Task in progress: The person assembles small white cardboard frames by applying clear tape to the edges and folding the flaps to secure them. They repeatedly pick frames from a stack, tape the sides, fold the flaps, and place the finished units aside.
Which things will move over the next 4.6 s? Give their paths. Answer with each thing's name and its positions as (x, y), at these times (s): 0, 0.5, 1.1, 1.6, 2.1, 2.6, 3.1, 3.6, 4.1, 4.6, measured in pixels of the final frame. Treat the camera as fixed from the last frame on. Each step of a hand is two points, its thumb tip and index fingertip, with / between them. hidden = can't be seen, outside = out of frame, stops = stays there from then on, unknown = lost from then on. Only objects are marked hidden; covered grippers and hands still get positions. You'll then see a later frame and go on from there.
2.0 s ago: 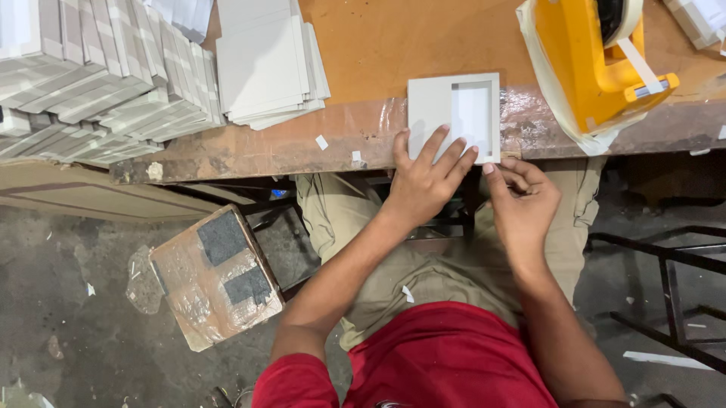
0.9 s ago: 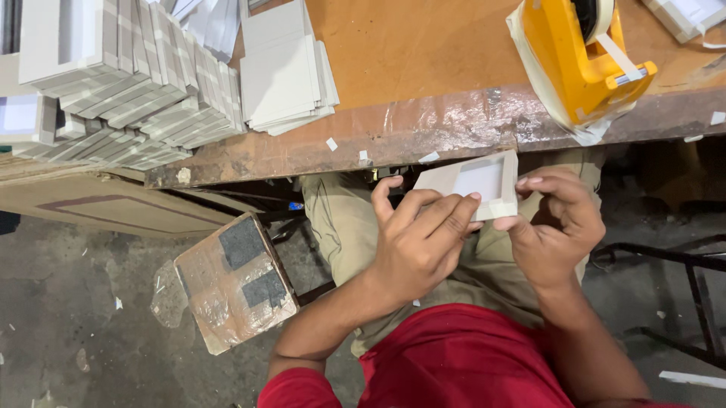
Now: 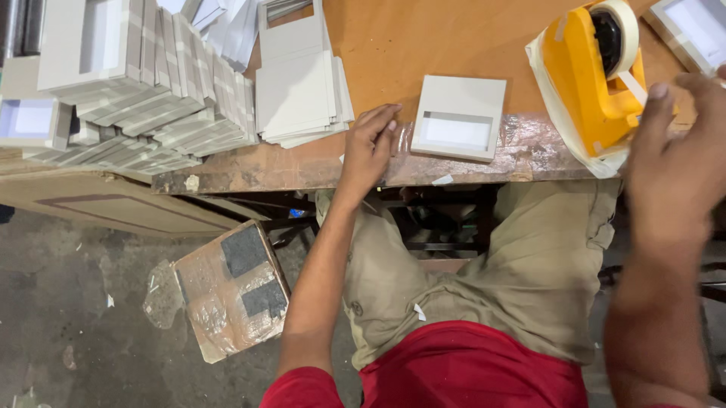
small white cardboard window box: (459, 117) (459, 117) (459, 117) (459, 117) (466, 112) (466, 117) (466, 116) (466, 116) (467, 117) (474, 117)
small piece of tape: hidden hidden (660, 93) (702, 133) (506, 188) (481, 159) (478, 160) (479, 160) hidden hidden
left hand: (392, 125)/(396, 107) (401, 127)/(402, 113) (402, 130)/(401, 119) (404, 133)/(402, 122) (445, 161)/(445, 145) (464, 167)/(461, 155) (464, 169)/(461, 158) (466, 168)/(463, 157) (469, 172)/(464, 153) (467, 172)/(450, 87)
right hand: (661, 125)/(682, 106) (677, 99)/(688, 100) (669, 92)/(679, 89) (703, 157)/(719, 151) (508, 192)/(527, 178) (486, 162)/(514, 148) (483, 161)/(511, 146) (483, 158)/(510, 142) (479, 158)/(506, 146) (482, 161)/(513, 152)

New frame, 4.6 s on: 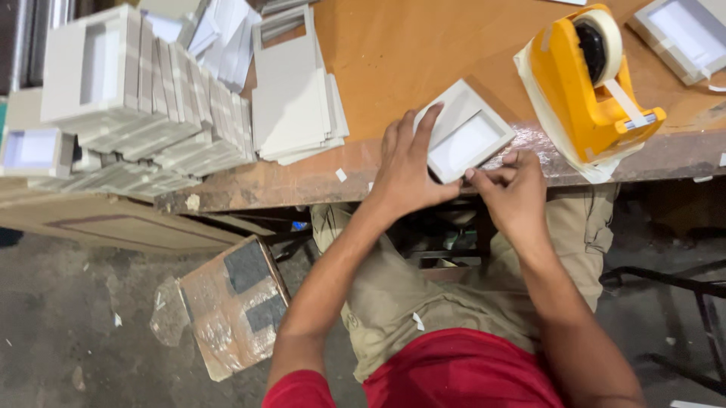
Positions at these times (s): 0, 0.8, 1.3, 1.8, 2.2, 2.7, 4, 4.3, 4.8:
small white cardboard window box: (462, 130) (479, 192) (421, 141) (423, 141) (418, 143) (420, 138) (419, 136) (429, 139) (417, 146)
small piece of tape: hidden hidden (623, 104) (646, 133) (549, 188) (469, 163) (464, 154) hidden hidden
left hand: (457, 184)/(436, 102) (450, 259)/(422, 169) (409, 190)/(393, 126) (414, 190)/(399, 130) (423, 190)/(413, 146) (453, 168)/(449, 163) (455, 171)/(450, 160) (443, 182)/(436, 104) (435, 195)/(392, 109)
right hand: (472, 172)/(502, 162) (502, 191)/(523, 189) (629, 111)/(639, 106) (667, 138)/(693, 128) (557, 192)/(580, 185) (473, 163)/(499, 148) (468, 155)/(492, 160) (468, 165)/(493, 158) (468, 175)/(464, 164)

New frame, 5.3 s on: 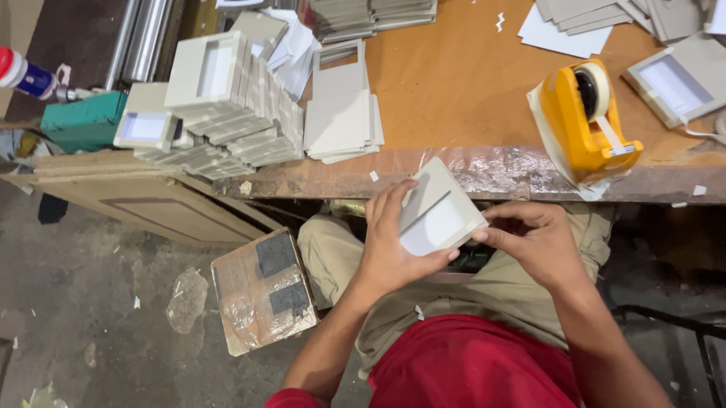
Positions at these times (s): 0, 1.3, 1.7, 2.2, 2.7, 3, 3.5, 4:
small white cardboard window box: (436, 211) (419, 133) (433, 130) (432, 130) (431, 132) (429, 134) (426, 134) (433, 131)
left hand: (450, 254)/(412, 183) (428, 177)/(420, 155) (422, 173)/(425, 162) (424, 168)/(424, 159) (423, 169)/(423, 161) (422, 171)/(420, 163) (419, 172)/(418, 165) (426, 169)/(425, 160)
right hand: (482, 234)/(482, 220) (485, 164)/(490, 160) (488, 167)/(493, 164) (486, 165)/(492, 165) (486, 163)/(494, 162) (482, 176)/(488, 175) (480, 179)/(485, 180) (614, 154)/(624, 138)

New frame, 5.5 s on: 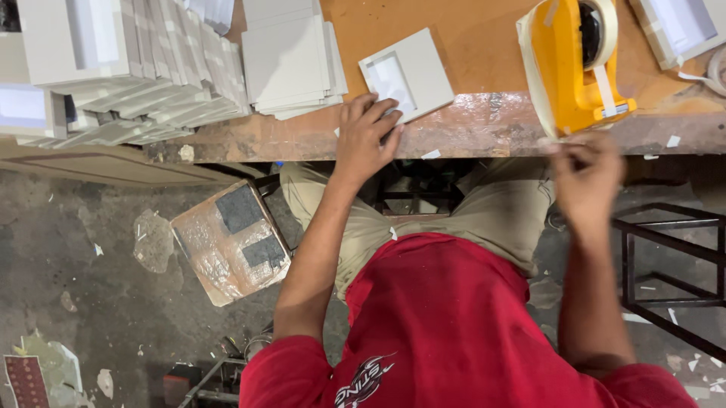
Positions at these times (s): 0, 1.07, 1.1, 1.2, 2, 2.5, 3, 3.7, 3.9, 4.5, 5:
small white cardboard window box: (406, 78) (401, 83) (401, 83) (401, 84) (402, 80) (402, 77) (402, 80) (396, 107) (393, 112) (398, 113) (401, 112)
small piece of tape: (550, 146) (417, 121) (417, 121) (415, 120) hidden hidden hidden hidden hidden hidden hidden
small piece of tape: hidden hidden hidden hidden hidden hidden hidden hidden hidden (609, 117) (549, 152)
left hand: (400, 129)/(399, 117) (407, 132)/(401, 122) (407, 131)/(401, 122) (407, 131)/(401, 122) (400, 132)/(389, 54) (406, 126)/(400, 69) (405, 130)/(382, 71) (395, 161)/(374, 103) (393, 161)/(376, 106) (395, 162)/(380, 107) (396, 163)/(388, 109)
right hand: (556, 149)/(575, 141) (418, 119)/(433, 124) (418, 118)/(432, 125) (417, 118)/(433, 126) (418, 119)/(434, 117) (417, 115)/(437, 118) (417, 116)/(428, 110) (527, 107)/(536, 98) (608, 102)/(616, 98) (610, 112)/(633, 106) (552, 155)/(575, 150)

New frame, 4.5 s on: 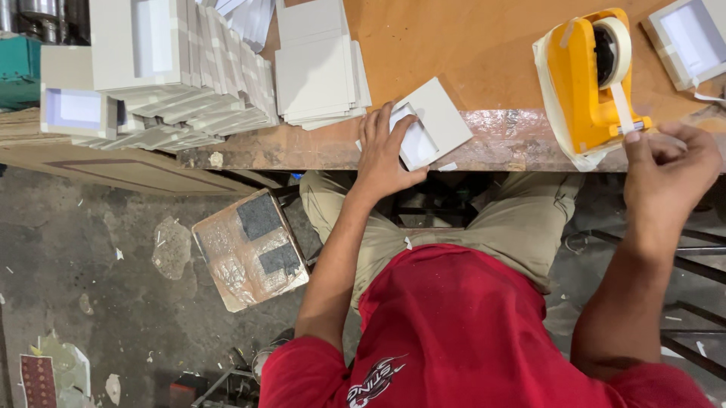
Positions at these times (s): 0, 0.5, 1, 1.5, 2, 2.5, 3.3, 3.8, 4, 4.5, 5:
small piece of tape: (632, 135) (571, 168) (456, 147) hidden hidden hidden hidden hidden hidden hidden hidden
small piece of tape: hidden hidden hidden hidden hidden hidden (630, 113) (637, 165) (536, 159) (454, 141) hidden
left hand: (422, 171)/(412, 118) (423, 172)/(419, 121) (445, 158)/(438, 148) (447, 160)/(436, 136) (440, 164)/(412, 104) (431, 186)/(414, 119) (401, 143)/(399, 128) (416, 147)/(399, 128) (450, 156)/(413, 127) (444, 159)/(417, 124) (444, 161)/(416, 112)
right hand: (633, 130)/(655, 125) (574, 171)/(597, 167) (459, 145)/(479, 142) (457, 146)/(479, 150) (455, 153)/(474, 147) (481, 145)/(491, 134) (629, 119)/(643, 113) (638, 175)/(663, 181) (542, 171)/(560, 163) (455, 142)/(474, 129) (451, 140)/(472, 139)

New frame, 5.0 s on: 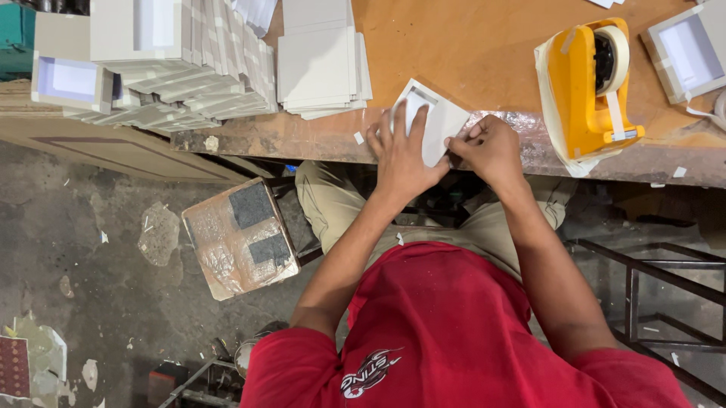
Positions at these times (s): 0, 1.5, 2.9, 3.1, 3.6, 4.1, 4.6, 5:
small white cardboard window box: (427, 122) (153, 56) (126, 10) stops
flat cardboard blank with window: (318, 41) (318, 41) (316, 31) (315, 29) (367, 61) (428, 114) (419, 131) (418, 137)
left hand: (444, 162)/(419, 111) (225, 81)/(82, 59) (351, 59)/(296, 3) (346, 56)/outside (354, 103)/(382, 75) (424, 166)/(417, 167) (451, 106)/(453, 100) (462, 96)/(456, 93)
right hand: (451, 142)/(473, 141) (497, 187)/(517, 171) (491, 200)/(508, 184) (496, 201)/(513, 187) (470, 164)/(457, 150) (487, 148)/(504, 113) (485, 117)/(494, 116) (482, 110)/(485, 114)

